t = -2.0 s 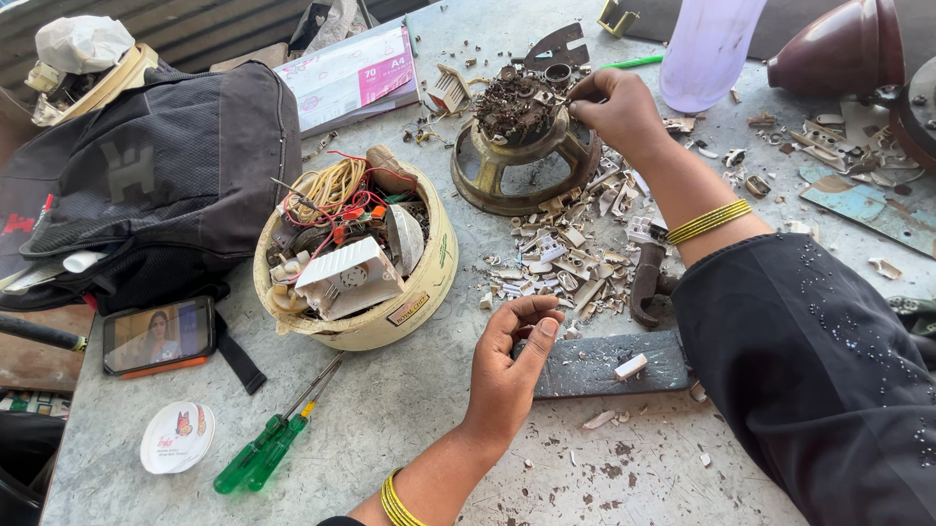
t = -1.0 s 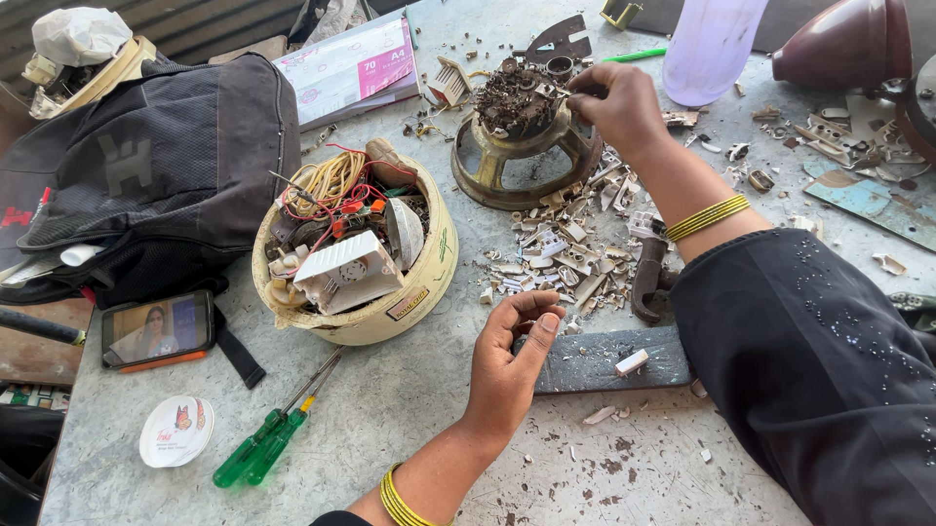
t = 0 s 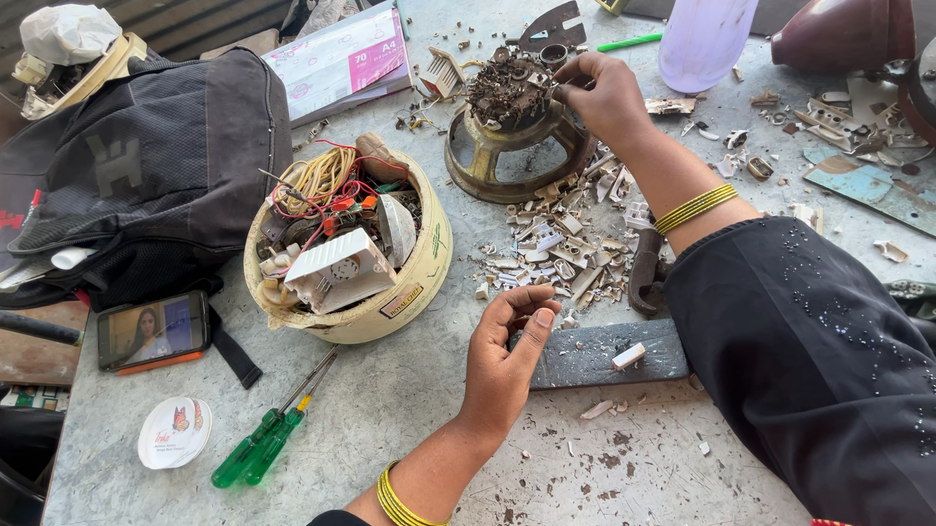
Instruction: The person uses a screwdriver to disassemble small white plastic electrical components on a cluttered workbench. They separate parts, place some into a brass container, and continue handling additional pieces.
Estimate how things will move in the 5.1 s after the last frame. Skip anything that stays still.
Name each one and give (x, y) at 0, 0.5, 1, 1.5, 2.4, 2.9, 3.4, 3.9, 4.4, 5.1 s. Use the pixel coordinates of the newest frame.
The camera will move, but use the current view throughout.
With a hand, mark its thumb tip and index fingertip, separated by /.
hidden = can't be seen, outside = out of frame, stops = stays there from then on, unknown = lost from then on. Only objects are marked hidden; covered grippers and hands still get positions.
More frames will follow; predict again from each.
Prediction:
heap of broken white plastic pieces: (560, 245) (560, 245) (560, 245) (560, 245) (560, 245) (560, 245) (560, 245) (560, 245) (560, 245) (561, 279)
left hand: (547, 315)/(551, 297) (546, 315)/(551, 298) (550, 315)/(555, 297) (547, 315)/(553, 298) (548, 314)/(553, 297) (549, 314)/(554, 296) (544, 311)/(547, 290) (543, 308)/(537, 278) (522, 297)/(505, 259) (529, 291)/(515, 254)
right hand: (559, 92)/(556, 81) (563, 52)/(560, 24) (575, 96)/(535, 90) (575, 93)/(551, 114) (574, 93)/(538, 94) (557, 104)/(527, 105) (546, 94)/(508, 84) (614, 261)/(608, 243) (606, 238)/(578, 218) (599, 265)/(568, 255)

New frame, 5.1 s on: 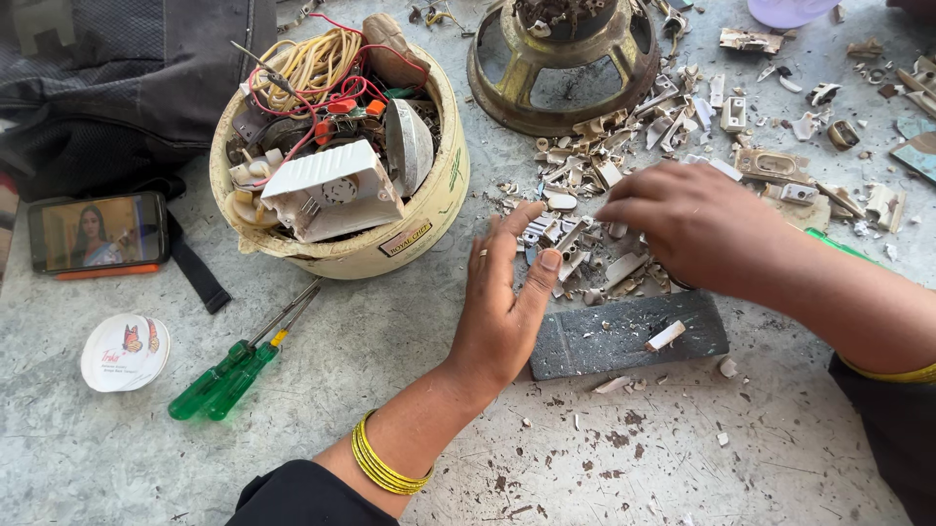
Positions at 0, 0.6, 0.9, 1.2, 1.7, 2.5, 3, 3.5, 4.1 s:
left hand: (553, 258)/(539, 209) (506, 243)/(513, 197) (495, 246)/(505, 195) (496, 246)/(519, 199) (491, 243)/(508, 199) (503, 245)/(518, 203) stops
right hand: (628, 233)/(594, 217) (614, 245)/(569, 236) (619, 207)/(570, 204) (622, 198)/(573, 200) (603, 157)/(544, 141) (557, 188)/(558, 179) (626, 11)/(624, 0) (606, 30)/(614, 9) (621, 13)/outside

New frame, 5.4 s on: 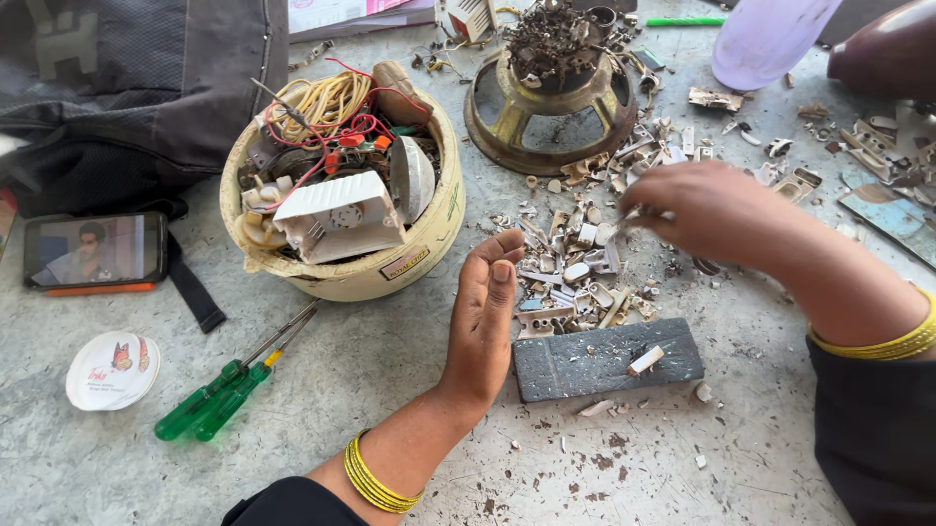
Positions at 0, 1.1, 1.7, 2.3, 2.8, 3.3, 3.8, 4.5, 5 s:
left hand: (501, 269)/(518, 239) (507, 269)/(521, 240) (510, 268)/(528, 239) (501, 270)/(506, 232) (497, 268)/(507, 231) (492, 272)/(501, 228) (499, 273)/(522, 235) stops
right hand: (634, 228)/(627, 213) (591, 218)/(590, 203) (611, 69)/(615, 64) (559, 213)/(543, 205) (581, 213)/(536, 218) (619, 247)/(588, 268) (623, 270)/(601, 258) (591, 284)/(592, 270) (646, 143)/(638, 124)

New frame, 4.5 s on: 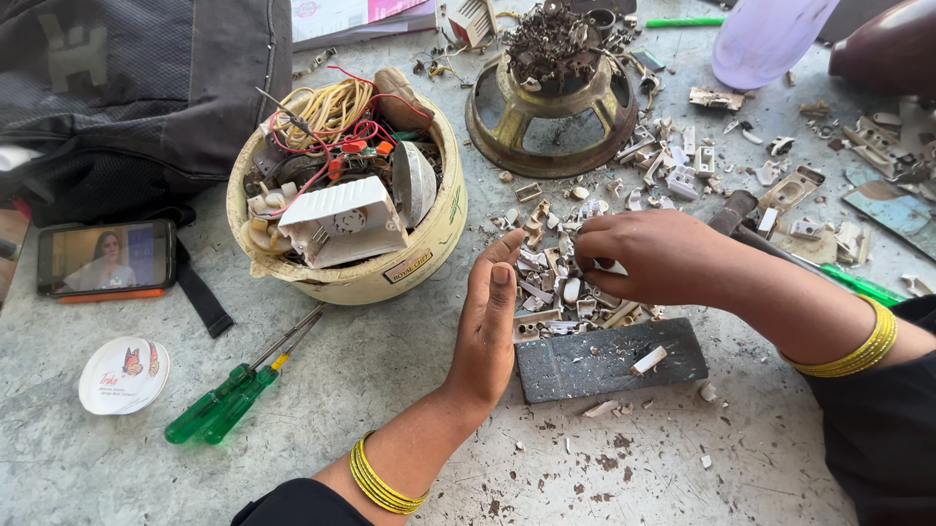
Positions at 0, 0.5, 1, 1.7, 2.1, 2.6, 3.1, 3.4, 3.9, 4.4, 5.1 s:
green-handled screwdriver: (839, 275) (839, 275) (839, 275) (839, 275) (839, 275) (839, 275) (839, 275) (839, 275) (842, 249) (708, 307) (690, 322)
small white plastic switch component: hidden hidden hidden hidden hidden hidden (552, 271) (531, 271) (548, 280) (550, 281) (565, 293)
heap of broken white plastic pieces: (567, 285) (572, 289) (567, 288) (574, 284) (574, 284) (578, 285) (590, 282) stops
left hand: (497, 271)/(521, 237) (503, 273)/(525, 237) (501, 271)/(523, 236) (490, 270)/(507, 231) (489, 268)/(505, 229) (534, 284)/(526, 236) (551, 292)/(553, 265) (534, 289)/(540, 261) (546, 294)/(553, 264) (546, 297)/(555, 259) (563, 313)/(571, 279)
right hand: (591, 281)/(592, 267) (643, 139)/(635, 121) (567, 291)/(547, 246) (686, 156)/(651, 140) (605, 186)/(575, 180) (584, 222)/(574, 202) (593, 297)/(582, 268) (863, 175)/(854, 153) (846, 266)/(858, 246) (691, 321)/(665, 299) (685, 317)/(656, 321)

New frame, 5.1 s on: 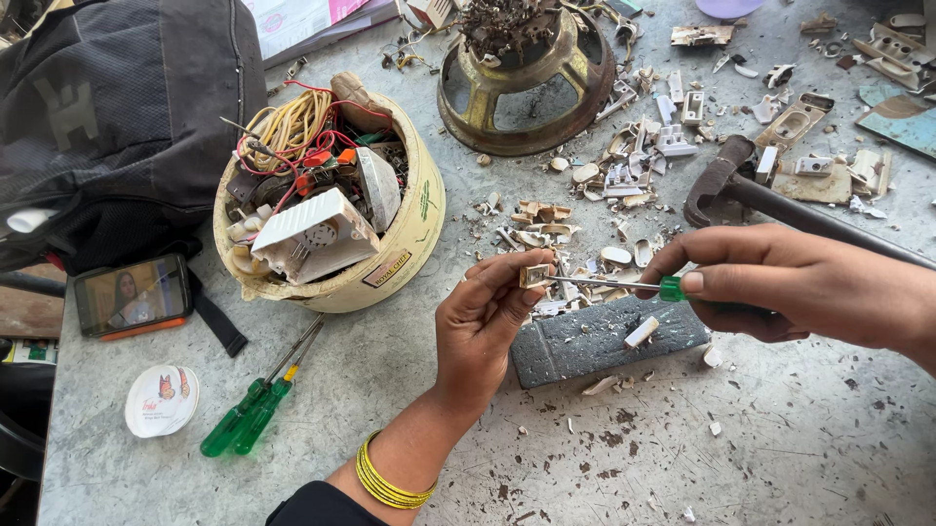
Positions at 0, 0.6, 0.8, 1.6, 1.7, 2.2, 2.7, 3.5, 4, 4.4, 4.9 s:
green-handled screwdriver: (667, 288) (685, 290) (686, 291) (685, 294) (681, 295) (682, 291) (681, 288) (621, 285) (636, 297) (615, 291) (647, 289)
small white plastic switch component: (537, 275) (548, 295) (548, 297) (536, 278) (535, 277) (535, 277) (535, 279) (547, 287) (554, 293) (541, 284) (562, 274)
left hand: (537, 296)/(540, 260) (547, 305)/(550, 277) (551, 307)/(551, 279) (540, 299)/(541, 268) (538, 297)/(540, 266) (539, 300)/(540, 268) (539, 300)/(540, 268) (550, 304)/(555, 278) (559, 315)/(562, 284) (549, 305)/(551, 278) (563, 299)/(566, 270)
right hand: (678, 277)/(654, 284) (694, 267)/(662, 292) (690, 280)/(658, 293) (679, 317)/(627, 273) (678, 319)/(630, 278) (675, 314)/(630, 273) (675, 313)/(635, 274) (690, 305)/(628, 265) (671, 328)/(623, 291) (699, 321)/(617, 273) (693, 299)/(669, 265)

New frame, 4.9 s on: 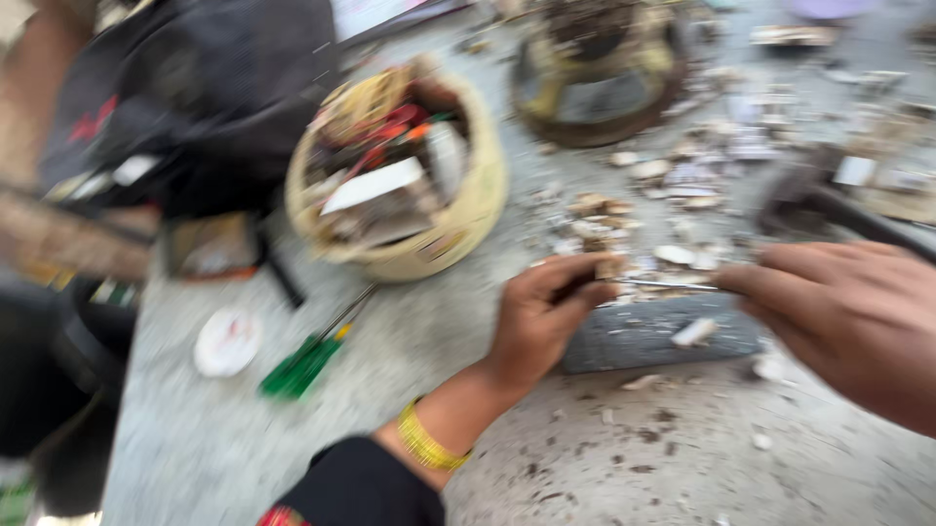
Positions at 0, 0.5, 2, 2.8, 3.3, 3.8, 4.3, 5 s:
green-handled screwdriver: (699, 288) (767, 262) (683, 281) (678, 282) (676, 280) (754, 279) (748, 271) (683, 287)
small white plastic switch component: (610, 269) (606, 260) (587, 264) (589, 265) (593, 268) (609, 254) (609, 254) (591, 264)
left hand: (608, 293)/(614, 265) (606, 287)/(610, 258) (584, 284)/(594, 246) (582, 279)/(602, 249) (589, 285)/(602, 255) (600, 276)/(610, 248) (600, 277)/(612, 250) (585, 281)/(601, 248)
right hand: (745, 308)/(722, 271) (764, 282)/(758, 251) (718, 314)/(701, 273) (718, 315)/(691, 269) (730, 315)/(691, 261) (753, 295)/(735, 257) (750, 292)/(731, 252) (718, 321)/(697, 278)

